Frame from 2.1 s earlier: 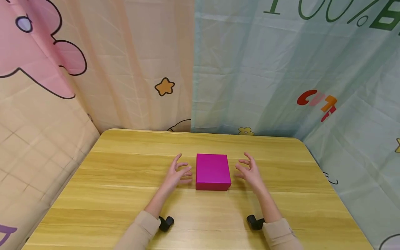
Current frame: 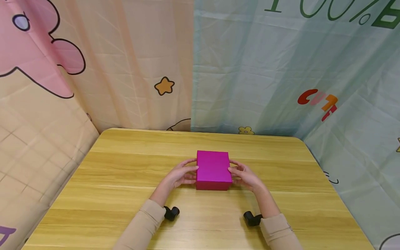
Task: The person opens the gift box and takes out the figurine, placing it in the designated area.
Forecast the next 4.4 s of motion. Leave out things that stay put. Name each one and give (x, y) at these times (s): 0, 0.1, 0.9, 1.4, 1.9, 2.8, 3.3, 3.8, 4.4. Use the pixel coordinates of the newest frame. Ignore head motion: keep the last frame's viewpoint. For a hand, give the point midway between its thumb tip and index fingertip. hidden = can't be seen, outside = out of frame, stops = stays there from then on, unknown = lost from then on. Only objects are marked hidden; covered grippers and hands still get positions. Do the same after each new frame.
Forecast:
magenta gift box lid: (214, 167) (214, 165) (220, 162) (228, 160) (237, 163) (243, 166) (255, 169) (264, 174) (266, 179)
left hand: (196, 164) (196, 163) (201, 158) (208, 157) (215, 158) (225, 161) (237, 164) (248, 169) (251, 176)
right hand: (227, 165) (228, 164) (236, 160) (244, 158) (254, 158) (262, 163) (272, 166) (282, 172) (282, 178)

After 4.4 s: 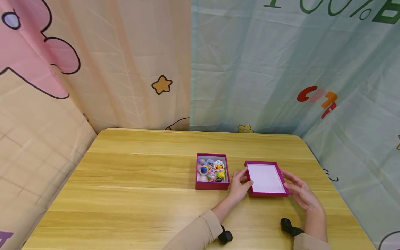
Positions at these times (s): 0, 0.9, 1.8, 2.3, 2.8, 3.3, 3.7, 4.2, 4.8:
left hand: (250, 175) (249, 177) (249, 178) (251, 177) (245, 166) (221, 166) (216, 169) (213, 173) (213, 173)
right hand: (282, 177) (279, 180) (279, 181) (281, 175) (272, 163) (250, 162) (235, 164) (226, 167) (225, 168)

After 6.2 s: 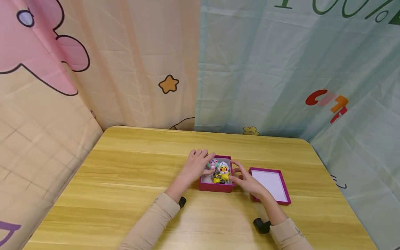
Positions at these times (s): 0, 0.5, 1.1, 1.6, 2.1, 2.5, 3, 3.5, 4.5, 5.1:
pink and green figurine: (212, 165) (196, 155) (188, 158) (186, 159) stops
left hand: (214, 164) (198, 155) (189, 157) (186, 159) (185, 159) (185, 159) (189, 154) (205, 159) (212, 171) (213, 171)

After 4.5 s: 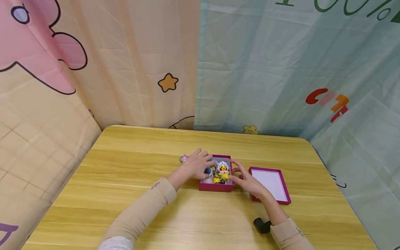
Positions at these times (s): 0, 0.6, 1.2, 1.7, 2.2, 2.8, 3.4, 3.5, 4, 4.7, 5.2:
blue, white and yellow figurine: (209, 171) (209, 170) (209, 171) (209, 171) (210, 171) (209, 164) (185, 148) (182, 148) (170, 153) (171, 157) (172, 157)
left hand: (212, 171) (213, 171) (213, 170) (213, 172) (213, 171) (211, 163) (185, 149) (180, 149) (169, 153) (170, 158) (170, 159)

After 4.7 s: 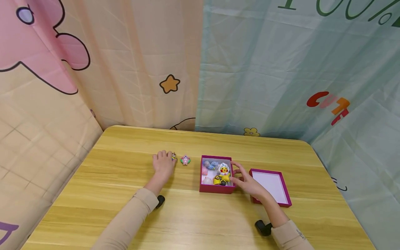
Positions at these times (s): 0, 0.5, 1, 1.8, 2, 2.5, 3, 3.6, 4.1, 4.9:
small pale blue figurine: (215, 165) (215, 165) (215, 165) (215, 165) (215, 165) hidden hidden hidden hidden (200, 155)
left hand: (171, 159) (171, 160) (173, 157) (209, 159) (215, 162) (216, 166) (216, 166) (218, 167) (218, 168) (200, 160)

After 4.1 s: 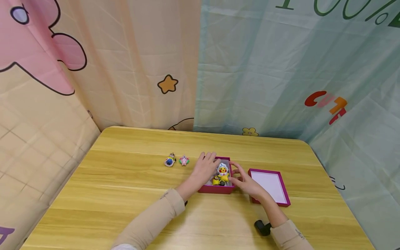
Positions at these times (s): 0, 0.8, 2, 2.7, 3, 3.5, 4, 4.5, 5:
small pale blue figurine: hidden (198, 155) (159, 156) (159, 158) stops
left hand: (217, 168) (199, 161) (160, 160) (159, 164) (158, 164) (157, 163) (165, 157) (187, 157) (207, 165)

